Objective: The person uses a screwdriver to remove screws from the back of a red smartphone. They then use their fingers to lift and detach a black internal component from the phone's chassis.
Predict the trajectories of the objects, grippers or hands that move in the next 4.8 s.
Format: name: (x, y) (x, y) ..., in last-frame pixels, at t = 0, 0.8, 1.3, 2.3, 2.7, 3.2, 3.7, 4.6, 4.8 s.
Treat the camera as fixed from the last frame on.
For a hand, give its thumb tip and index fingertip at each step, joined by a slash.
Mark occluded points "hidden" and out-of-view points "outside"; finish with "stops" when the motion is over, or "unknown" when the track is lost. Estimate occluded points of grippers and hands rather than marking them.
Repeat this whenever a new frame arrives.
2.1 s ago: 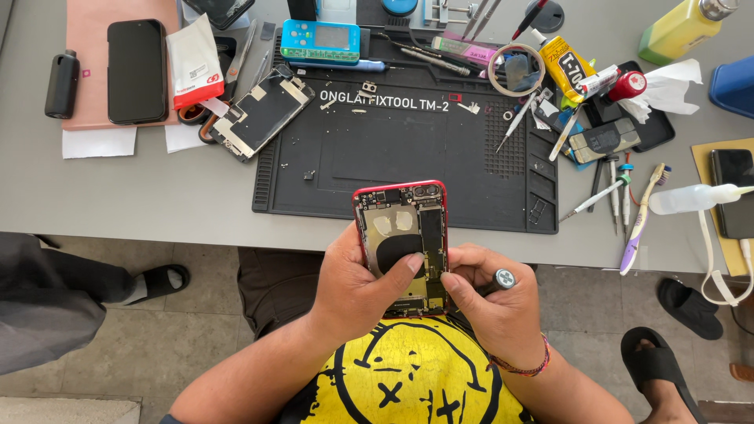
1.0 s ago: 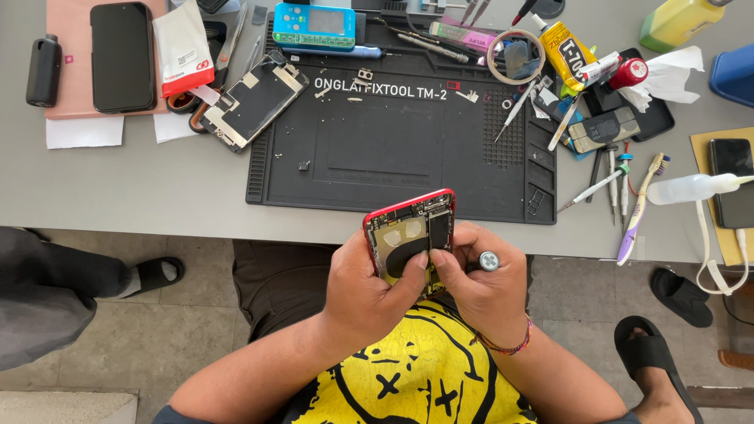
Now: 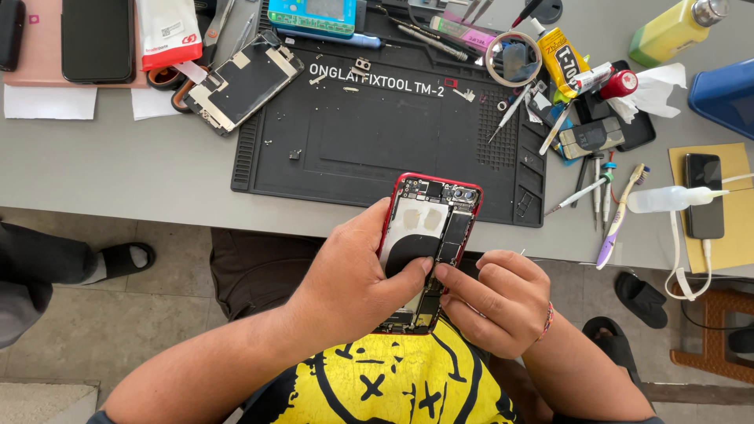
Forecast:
red smartphone chassis: (424, 254) (399, 226) (371, 236) (370, 207) (378, 209) (381, 211) (377, 216) (379, 221) (386, 225)
dark precision screwdriver with silver cap: (518, 261) (500, 299) (446, 287) (452, 271) (454, 277) (455, 279) (447, 272) stops
left hand: (421, 259)/(421, 232) (421, 239)/(408, 195) (393, 235)/(371, 210) (383, 187)/(359, 166) (389, 187)/(364, 164) (397, 194)/(373, 170) (395, 200)/(370, 174) (368, 175)/(368, 184) (370, 181)/(377, 186)
right hand: (449, 296)/(453, 300) (479, 256)/(480, 270) (416, 283)/(402, 278) (423, 261)/(407, 275) (431, 260)/(412, 272) (425, 262)/(409, 284) (421, 265)/(403, 260) (416, 260)/(402, 263) (417, 265)/(407, 281)

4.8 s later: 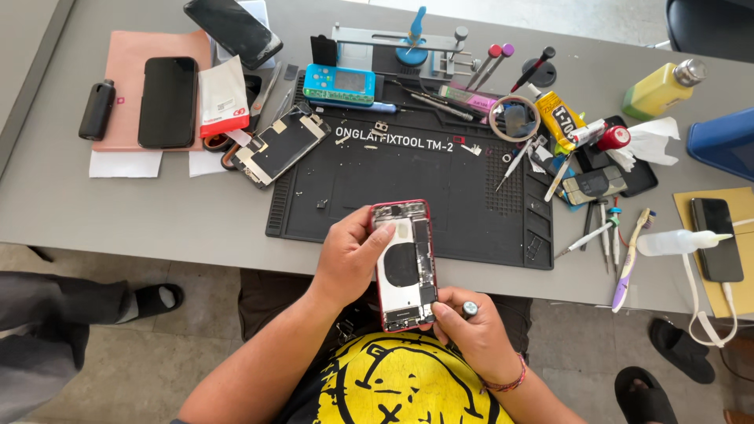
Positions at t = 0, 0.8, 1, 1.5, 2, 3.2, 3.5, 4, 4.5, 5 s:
red smartphone chassis: (405, 265) (425, 337) (416, 342) (423, 344) (441, 333) (457, 253) (464, 243) (421, 240) stops
dark precision screwdriver with silver cap: (467, 310) (493, 346) (493, 344) (489, 343) (482, 332) (500, 277) (510, 255) (498, 236) (522, 176) (396, 210)
left hand: (390, 226)/(396, 230) (430, 278)/(450, 294) (429, 284)/(447, 300) (433, 288)/(446, 302) (429, 280)/(451, 288) (411, 263)/(416, 237) (383, 250)/(387, 248) (392, 241)/(386, 242) (400, 257)/(399, 252) (381, 253)/(379, 241)
right hand: (435, 303)/(425, 318) (476, 327)/(474, 311) (475, 323)/(473, 310) (471, 324)/(472, 311) (466, 310)/(463, 302) (473, 262)/(462, 263) (475, 247)/(470, 244) (478, 223)/(474, 216) (501, 167)/(483, 168) (390, 211)/(384, 207)

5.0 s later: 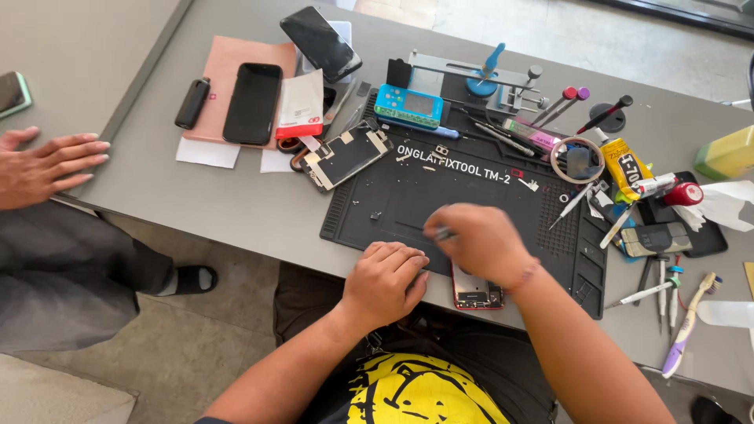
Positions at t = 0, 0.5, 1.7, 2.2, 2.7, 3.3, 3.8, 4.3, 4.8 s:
red smartphone chassis: (477, 283) (477, 283) (477, 283) (477, 283) (477, 283) (492, 246) (486, 243) (483, 246) (478, 250)
dark precision screwdriver with silver cap: (444, 233) (429, 210) (523, 223) (523, 219) (523, 245) (522, 291) (513, 291) (542, 298) (513, 315)
left hand: (426, 272)/(426, 260) (418, 302)/(424, 268) (406, 302)/(397, 281) (408, 296)/(398, 277) (410, 294)/(405, 274) (462, 278)/(466, 259) (492, 277)/(502, 245) (465, 255)/(465, 242) (455, 236)/(457, 223)
right hand: (438, 233)/(433, 229) (432, 213)/(425, 214) (498, 213)/(504, 208) (502, 218)/(509, 196) unknown

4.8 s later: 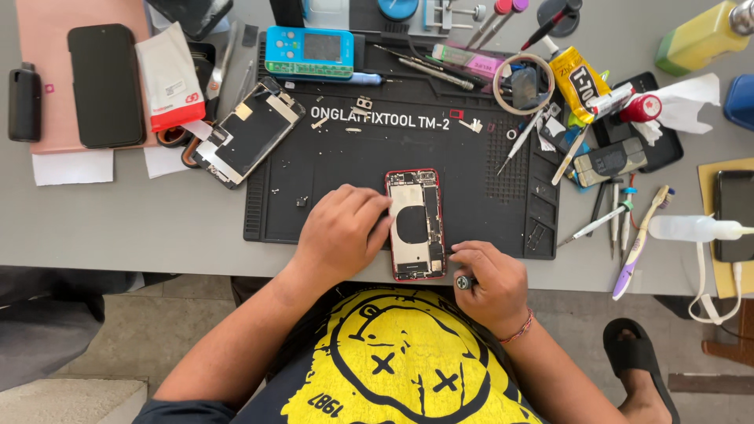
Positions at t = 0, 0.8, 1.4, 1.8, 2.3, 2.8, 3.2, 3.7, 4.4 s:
dark precision screwdriver with silver cap: (464, 280) (453, 277) (451, 278) (451, 281) (452, 279) (508, 260) (455, 284) (519, 277) (482, 259)
left hand: (389, 214)/(390, 197) (385, 178)/(387, 169) (381, 175)/(385, 159) (383, 175)/(387, 165) (382, 187)/(391, 171) (413, 287)/(411, 267) (407, 282)/(407, 264) (372, 292)/(380, 272) (344, 246)/(340, 234)
right hand: (463, 261)/(450, 260) (456, 261)/(445, 249) (450, 263)/(445, 250) (452, 262)/(444, 248) (453, 261)/(445, 248) (486, 250)/(476, 241) (437, 275)/(439, 248) (495, 259)/(499, 230) (471, 241)/(465, 227)

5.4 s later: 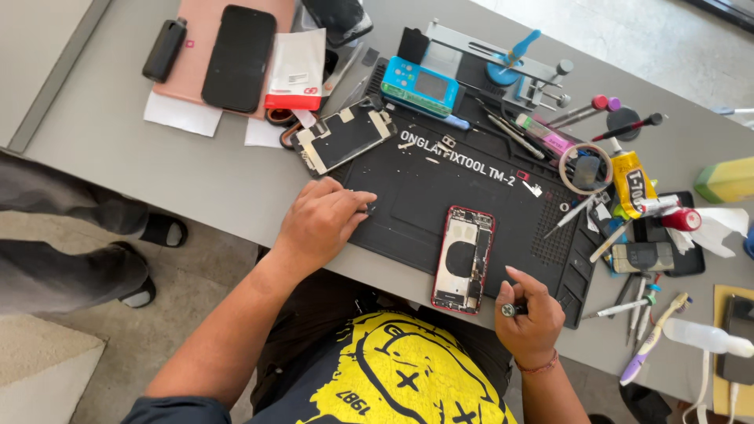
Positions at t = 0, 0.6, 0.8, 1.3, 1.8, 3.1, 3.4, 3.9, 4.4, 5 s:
dark precision screwdriver with silver cap: (514, 310) (521, 301) (516, 290) (525, 261) (517, 257) (531, 265) stops
left hand: (361, 210)/(371, 197) (365, 213)/(378, 197) (365, 213)/(377, 196) (369, 217)/(379, 198) (367, 217)/(377, 201) (442, 288)/(457, 285) (454, 295)/(470, 295) (393, 245)/(396, 223) (380, 235)/(384, 213) (383, 231)/(384, 218)
right hand: (506, 286)/(512, 270) (520, 280)/(520, 265) (516, 274)/(519, 260) (522, 259)/(528, 245) (514, 256)/(521, 245) (469, 283)/(468, 273) (458, 286)/(457, 278) (440, 239)/(445, 229) (520, 244)/(515, 248) (667, 296)/(651, 302)

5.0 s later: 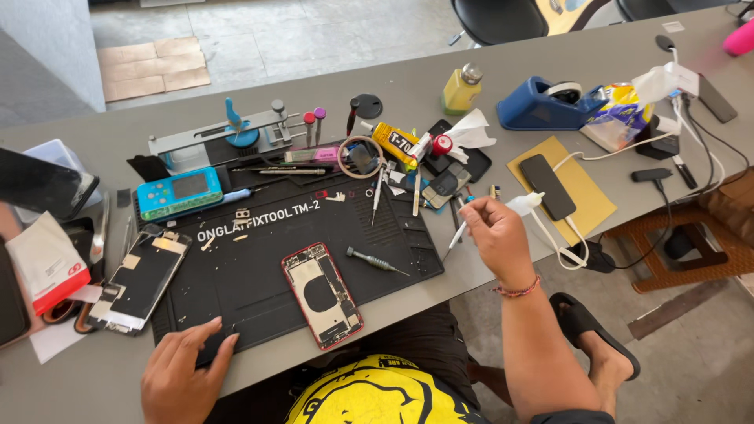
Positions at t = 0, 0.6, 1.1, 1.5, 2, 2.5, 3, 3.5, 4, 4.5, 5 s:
left hand: (230, 334)/(219, 324) (301, 246)/(306, 249) (294, 254)/(301, 255) (297, 251)/(305, 254) (261, 255)/(270, 244) (259, 259)/(269, 248) (237, 267)/(247, 254) (251, 291)/(248, 288) (248, 253)/(251, 246) (241, 295)/(228, 274) (223, 321)/(220, 314)
right hand: (464, 210)/(461, 222) (305, 247)/(307, 246) (301, 258)/(301, 259) (304, 253)/(296, 268) (318, 255)/(318, 255) (300, 241)/(292, 248) (283, 236)/(282, 232) (263, 269)/(267, 261) (256, 255)/(243, 264) (258, 237)/(261, 230) unknown

